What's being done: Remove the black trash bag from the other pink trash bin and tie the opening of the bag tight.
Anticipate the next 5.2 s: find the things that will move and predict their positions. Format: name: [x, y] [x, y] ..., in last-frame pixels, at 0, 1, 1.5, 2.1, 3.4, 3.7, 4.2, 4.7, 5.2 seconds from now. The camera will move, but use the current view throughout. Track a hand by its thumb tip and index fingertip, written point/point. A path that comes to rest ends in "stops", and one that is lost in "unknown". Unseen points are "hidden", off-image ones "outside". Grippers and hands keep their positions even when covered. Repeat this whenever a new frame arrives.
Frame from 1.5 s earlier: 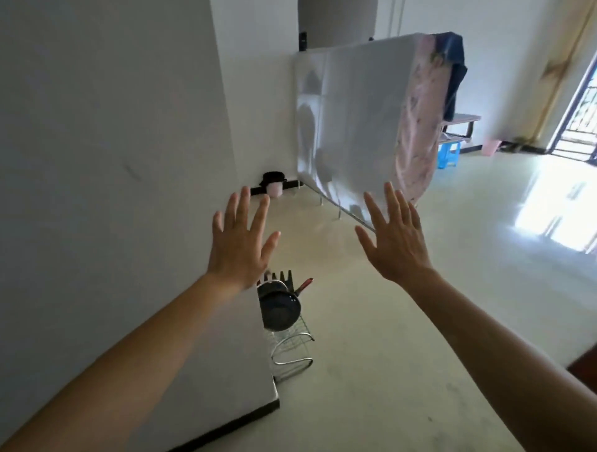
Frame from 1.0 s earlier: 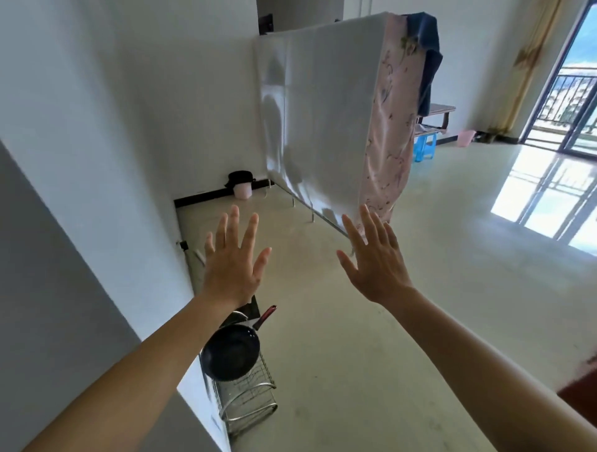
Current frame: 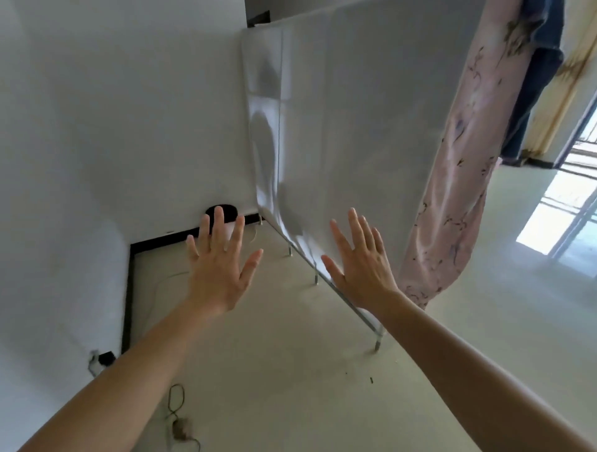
left hand: [256, 251]/[238, 217] [203, 153]/[196, 150] [199, 137]/[192, 132] [194, 144]/[189, 141] [208, 214]/[200, 218] [204, 219]/[208, 223] [211, 198]/[211, 200] [211, 198]/[212, 200] [212, 211]/[205, 209]
right hand: [326, 257]/[335, 222] [231, 150]/[234, 141] [221, 135]/[225, 130] [212, 141]/[217, 140] [236, 207]/[240, 212] [237, 214]/[237, 218] [227, 197]/[228, 200] [227, 198]/[228, 201] [221, 212]/[224, 205]

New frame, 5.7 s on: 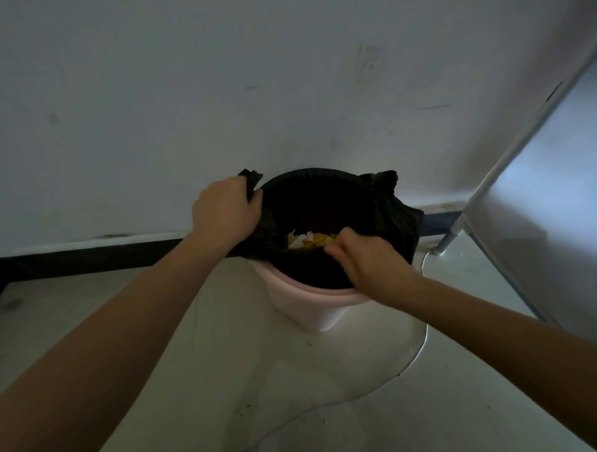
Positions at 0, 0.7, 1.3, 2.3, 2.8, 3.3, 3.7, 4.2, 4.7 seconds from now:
black plastic trash bag: [317, 226] [322, 235] [336, 237] [318, 232] [257, 129] outside [149, 366] [153, 348] [159, 340]
left hand: [258, 184]/[242, 195] [261, 191]/[254, 213] [308, 148]/[316, 156] [255, 164]/[269, 175] outside outside [84, 277]/[73, 273] [71, 252]/[64, 252] [103, 269]/[97, 274]
right hand: [326, 246]/[337, 251] [383, 210]/[387, 208] [378, 196]/[378, 187] [356, 155]/[349, 161] outside outside [140, 269]/[155, 274] [175, 277]/[181, 293] [165, 257]/[170, 276]

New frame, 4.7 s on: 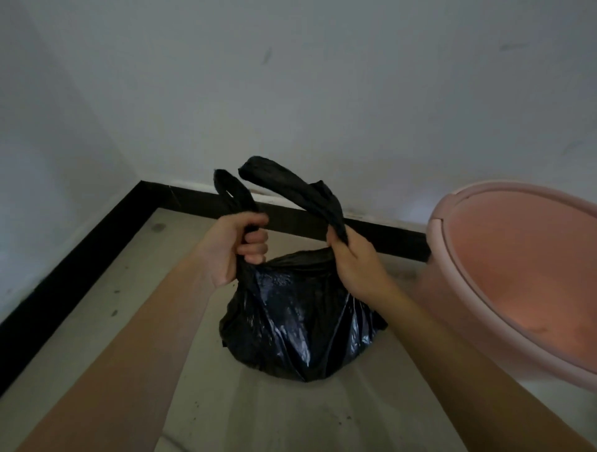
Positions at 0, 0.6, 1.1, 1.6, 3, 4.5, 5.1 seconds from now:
black plastic trash bag: [298, 312] [300, 320] [305, 311] [293, 306] [289, 301] [291, 292] [290, 300]
left hand: [269, 220]/[262, 224] [290, 219]/[288, 239] [287, 211]/[299, 230] [270, 224]/[276, 213] [208, 243]/[197, 253] [269, 224]/[276, 223] [259, 254]/[266, 264]
right hand: [329, 227]/[325, 248] [303, 264]/[314, 255] [331, 163]/[320, 175] [309, 252]/[315, 230] [365, 241]/[367, 238] [320, 253]/[327, 251] [308, 254]/[306, 267]

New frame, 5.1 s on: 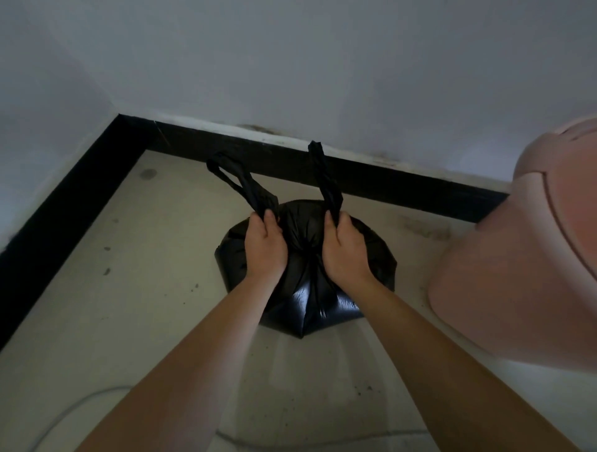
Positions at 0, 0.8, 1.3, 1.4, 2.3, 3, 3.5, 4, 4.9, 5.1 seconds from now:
black plastic trash bag: [305, 266] [317, 255] [325, 272] [320, 272] [318, 283] [314, 279] [286, 252] [309, 277] [307, 274] [312, 278]
left hand: [267, 211]/[276, 223] [285, 188]/[287, 173] [272, 160]/[293, 173] [264, 162]/[285, 175] [307, 197]/[334, 220] [309, 200]/[321, 216] [288, 230]/[257, 213] [295, 229]/[286, 217] [295, 212]/[301, 201] [289, 217]/[279, 200]
right hand: [328, 212]/[324, 227] [354, 176]/[345, 179] [319, 221]/[325, 230] [324, 223]/[322, 233] [359, 132]/[330, 168] [392, 159]/[412, 195] [347, 204]/[339, 172] [325, 251]/[314, 242] [316, 257]/[304, 241] [337, 217]/[326, 223]

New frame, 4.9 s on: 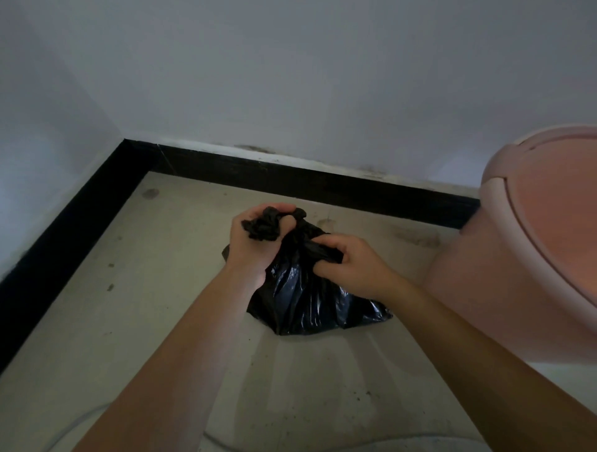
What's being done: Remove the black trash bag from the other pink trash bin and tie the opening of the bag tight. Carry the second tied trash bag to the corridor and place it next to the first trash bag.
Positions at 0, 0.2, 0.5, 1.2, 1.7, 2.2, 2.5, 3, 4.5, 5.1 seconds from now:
black plastic trash bag: [303, 280] [308, 284] [308, 288] [318, 278] [314, 281] [320, 269] [336, 181] hidden hidden hidden
left hand: [290, 222]/[295, 211] [284, 227]/[275, 211] [294, 230]/[280, 215] [266, 196]/[286, 213] [273, 231]/[243, 238] [264, 233]/[273, 229] [183, 112]/[206, 131] unknown
right hand: [311, 263]/[299, 249] [329, 226]/[320, 232] [317, 224]/[314, 206] [325, 210]/[331, 208] [355, 261]/[361, 243] [356, 265]/[368, 229] [414, 182]/[407, 130] unknown

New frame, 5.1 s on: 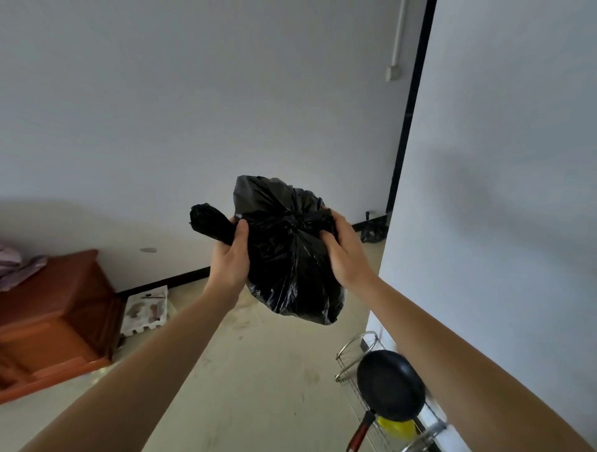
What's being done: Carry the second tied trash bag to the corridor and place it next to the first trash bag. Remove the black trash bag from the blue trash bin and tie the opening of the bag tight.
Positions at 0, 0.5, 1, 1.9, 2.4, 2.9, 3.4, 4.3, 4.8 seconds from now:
black plastic trash bag: [287, 248] [280, 154] [326, 138] [358, 137] [357, 204] [352, 227] [358, 196] hidden hidden
left hand: [242, 218]/[256, 218] [268, 147]/[275, 150] [321, 136]/[325, 138] [355, 138]/[357, 142] [352, 201]/[351, 205] [347, 224]/[346, 226] [362, 186]/[362, 186] [418, 84]/[426, 75] [401, 85]/[416, 67]
right hand: [322, 228]/[315, 211] [306, 159]/[301, 150] [346, 147]/[348, 141] [369, 146]/[372, 145] [366, 206]/[368, 208] [359, 232]/[361, 233] [374, 191]/[378, 191] [432, 89]/[445, 80] [385, 100]/[392, 81]

